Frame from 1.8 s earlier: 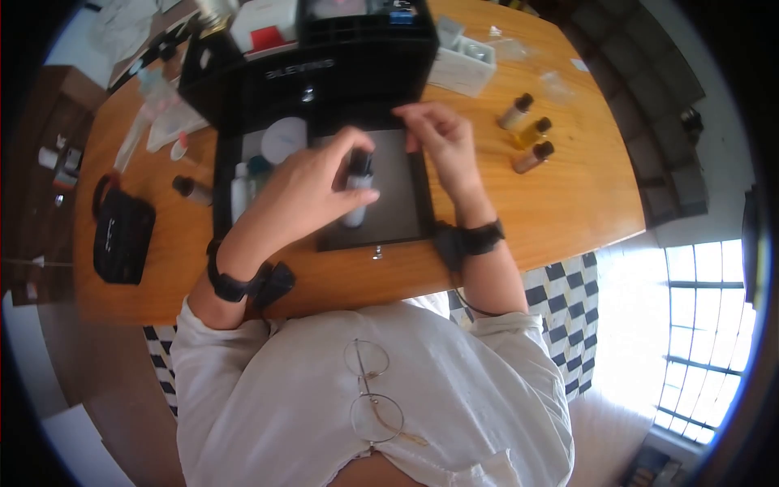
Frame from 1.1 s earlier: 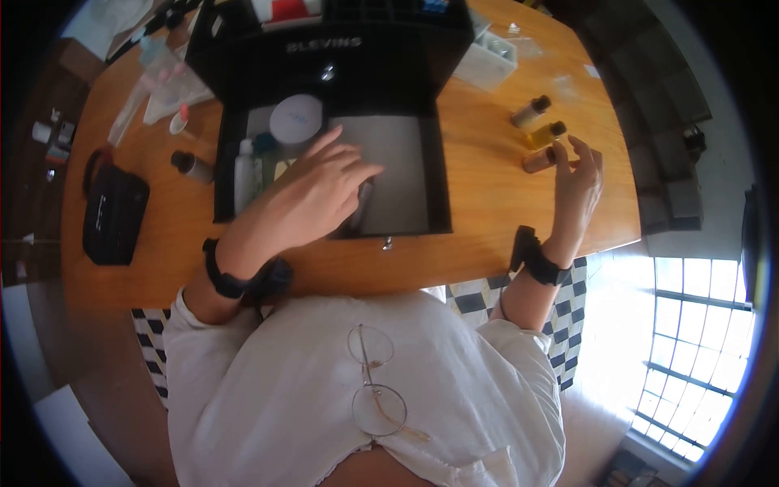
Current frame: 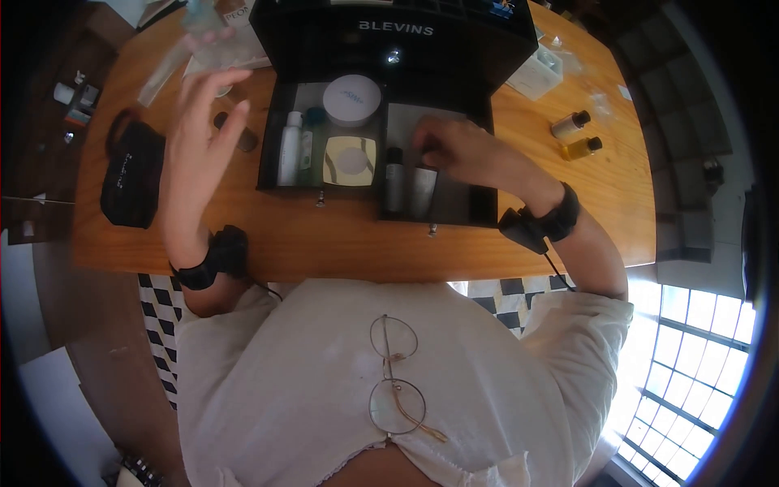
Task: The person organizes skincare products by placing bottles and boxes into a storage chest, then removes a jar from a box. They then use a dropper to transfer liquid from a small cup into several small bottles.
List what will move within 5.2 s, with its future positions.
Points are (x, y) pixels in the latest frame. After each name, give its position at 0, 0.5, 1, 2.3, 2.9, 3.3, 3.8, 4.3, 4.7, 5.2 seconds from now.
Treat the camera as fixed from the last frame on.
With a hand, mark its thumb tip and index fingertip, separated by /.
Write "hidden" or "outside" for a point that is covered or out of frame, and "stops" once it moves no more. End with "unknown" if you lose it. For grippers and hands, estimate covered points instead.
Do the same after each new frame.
small dark bottle with white label and black cap: (424, 185) (422, 165) stops
small dark bottle with white label and black cap: (239, 134) (229, 132) (443, 174) (442, 169) (443, 186) stops
small yellow bottle with black cap: (581, 147) (581, 147) (583, 149) (520, 148) (465, 188) stops
small reddish-brown bottle with white label and black cap: (570, 124) (570, 124) (570, 124) (570, 124) (570, 124) (570, 124) (567, 125) (569, 126) (577, 127) (577, 152)
left hand: (241, 101)/(246, 72) (212, 127)/(218, 108) (447, 148)/(463, 124) (463, 238)/(435, 203) (442, 242)/(425, 207) (433, 228)/(426, 182) (441, 224)/(453, 152) (444, 225)/(453, 156) (447, 224)/(457, 154) (451, 224)/(458, 153)
right hand: (429, 158)/(422, 146) (582, 117)/(582, 94) (588, 139)/(600, 131) (549, 141)/(550, 115) (468, 162)/(468, 147) (570, 111)/(570, 100) (573, 119)/(582, 109) (577, 119)/(589, 111) (601, 125)/(596, 116) (614, 150)/(600, 122)

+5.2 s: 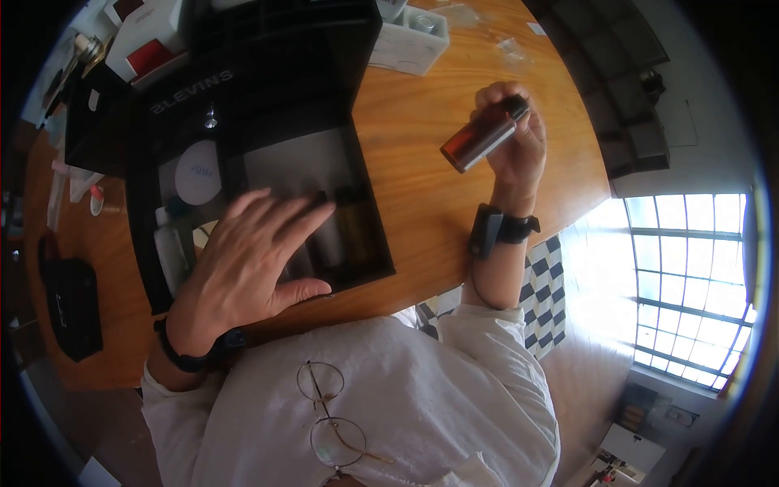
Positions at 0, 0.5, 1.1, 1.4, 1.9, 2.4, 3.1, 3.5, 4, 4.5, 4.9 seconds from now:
small reddish-brown bottle with white label and black cap: (483, 134) (446, 120) (443, 116) (442, 118) (452, 126) (308, 171) (304, 192) (275, 199) stops
left hand: (334, 296)/(323, 201) (335, 296)/(322, 202) (335, 296)/(323, 205) (333, 293)/(320, 207) (326, 286)/(315, 218) (324, 283)/(307, 226) (254, 229)/(278, 202) (231, 215)/(261, 171) (228, 216)/(256, 166) (247, 219)/(277, 179) (245, 221)/(275, 177)
right hand: (534, 122)/(507, 88) (447, 98)/(464, 97) (449, 92)/(459, 96) (451, 88)/(462, 99) (478, 83)/(471, 98) (330, 147)/(351, 122) (314, 161)/(295, 163) (311, 166)/(285, 169) (319, 179)/(295, 171) (342, 190)/(311, 175) (330, 204)/(309, 186)

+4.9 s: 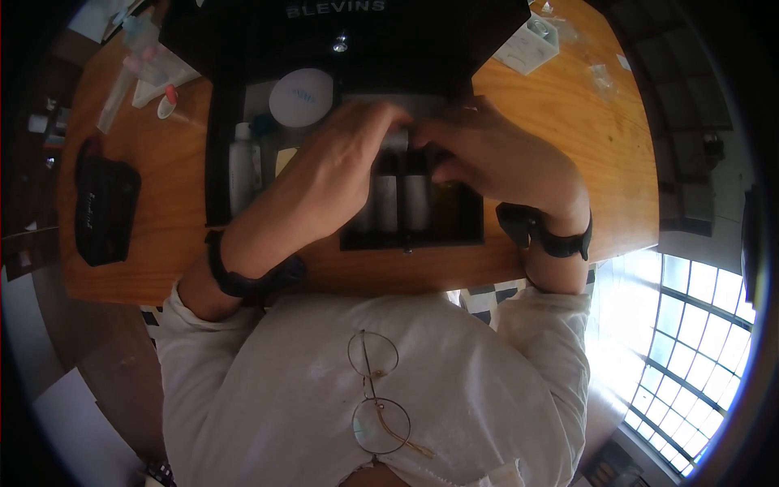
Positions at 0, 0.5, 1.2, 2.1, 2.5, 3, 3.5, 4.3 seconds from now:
small yellow bottle with black cap: (446, 205) hidden hidden (420, 102) (419, 100) (420, 113) (397, 148) (390, 139)
small reddish-brown bottle with white label and black cap: (397, 141) (399, 141) (444, 200) (446, 195) stops
left hand: (350, 151)/(399, 115) (351, 152)/(392, 123) (358, 149)/(386, 128) (362, 159)/(394, 128) (359, 156)/(393, 120) (358, 146)/(402, 99) (370, 163)/(398, 143) (277, 131)/(315, 80)
right hand: (440, 160)/(426, 137) (450, 101)/(441, 95) (440, 153)/(437, 156) (455, 158)/(462, 156) (458, 90)/(440, 79) (431, 132)/(423, 106) (442, 125)/(429, 102) (509, 76)/(498, 88)

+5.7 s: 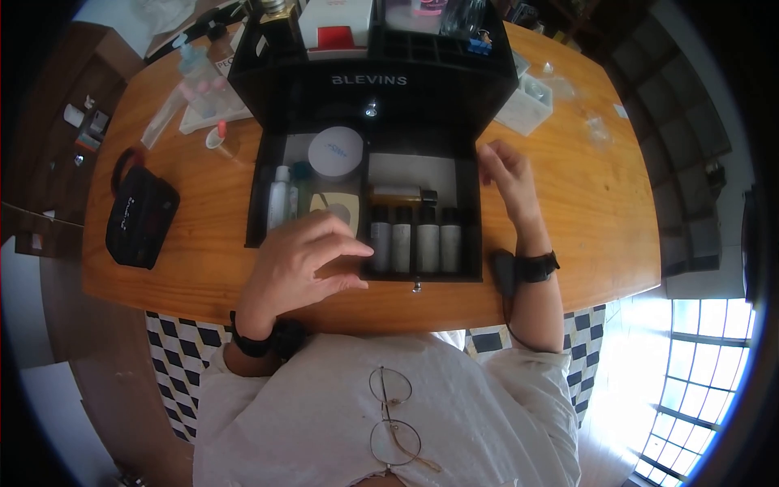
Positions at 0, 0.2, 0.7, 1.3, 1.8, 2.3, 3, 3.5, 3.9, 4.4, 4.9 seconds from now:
black drawer with grey lining and crystal knob: (420, 218) (420, 218) (420, 218) (420, 218) (420, 218) (420, 218) (420, 218) (420, 218) (420, 218) (426, 197) (419, 160)
left hand: (362, 284)/(366, 252) (364, 286)/(367, 252) (367, 286)/(367, 247) (371, 287)/(366, 241) (368, 284)/(363, 244) (367, 259)/(365, 238) (368, 259)/(366, 249) (381, 266)/(379, 253) (376, 264)/(377, 247) (290, 251)/(271, 238) (291, 252)/(271, 242)
right hand: (477, 149)/(480, 167) (462, 180)/(486, 190) (477, 182)/(491, 192) (481, 178)/(495, 190) (481, 176)/(495, 189) (474, 157)/(489, 169) (481, 159)/(489, 169) (486, 162)/(492, 170) (493, 233)/(486, 155) (481, 271)/(485, 231) (477, 212)/(485, 202)

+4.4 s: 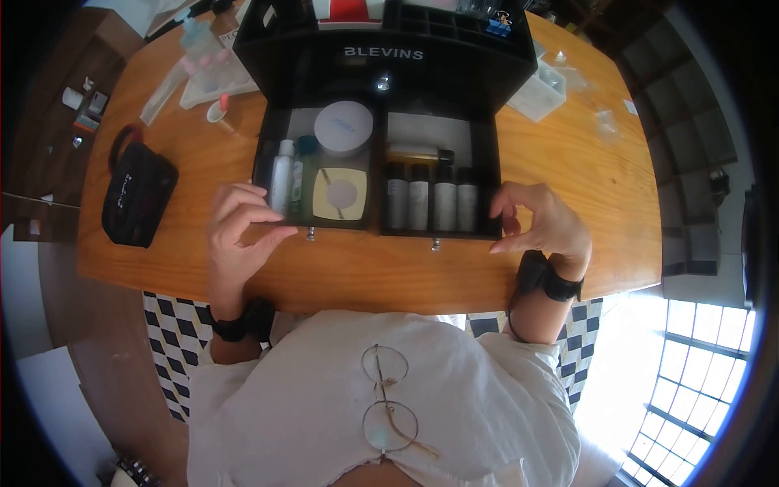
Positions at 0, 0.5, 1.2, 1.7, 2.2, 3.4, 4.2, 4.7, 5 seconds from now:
black drawer with grey lining and crystal knob: (438, 177) (424, 137) (436, 116) stops
black drawer with crystal knob and cosmetic compacts: (319, 169) (319, 169) (321, 167) (325, 139) (327, 110) stops
left hand: (294, 228)/(275, 214) (295, 229)/(275, 219) (296, 235)/(277, 222) (302, 185)/(281, 113) (324, 116)/(343, 53) (302, 148)/(274, 163) stops
right hand: (491, 256)/(496, 215) (488, 195)/(497, 186) (465, 129)/(487, 110) (473, 138)/(483, 125) (476, 140)/(484, 127) (500, 132)/(498, 145) (562, 27)/(574, 14) outside unknown

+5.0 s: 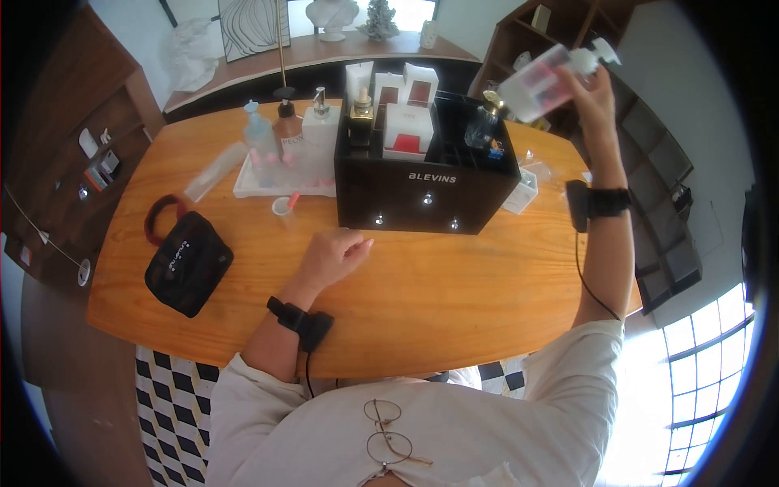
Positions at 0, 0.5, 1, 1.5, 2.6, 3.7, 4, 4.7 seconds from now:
clear pink pump bottle: (545, 83) (575, 219) (568, 229) (584, 214) stops
glass perfume bottle with gold cap: (483, 123) (483, 123) (483, 123) (483, 123) (569, 153) (519, 221) stops
left hand: (370, 243)/(353, 251) (377, 248)/(360, 254) (378, 248)/(360, 255) (379, 249)/(361, 255) (380, 250)/(362, 256) (380, 252)/(364, 257) (378, 251)/(361, 257) (372, 213)/(354, 221)
right hand: (557, 71)/(576, 59) (571, 212)/(599, 194) (576, 225)/(607, 214) (553, 153)/(562, 132) (581, 116)/(589, 113) (522, 214)/(528, 201) (522, 218)/(532, 204) (521, 214)/(530, 209)

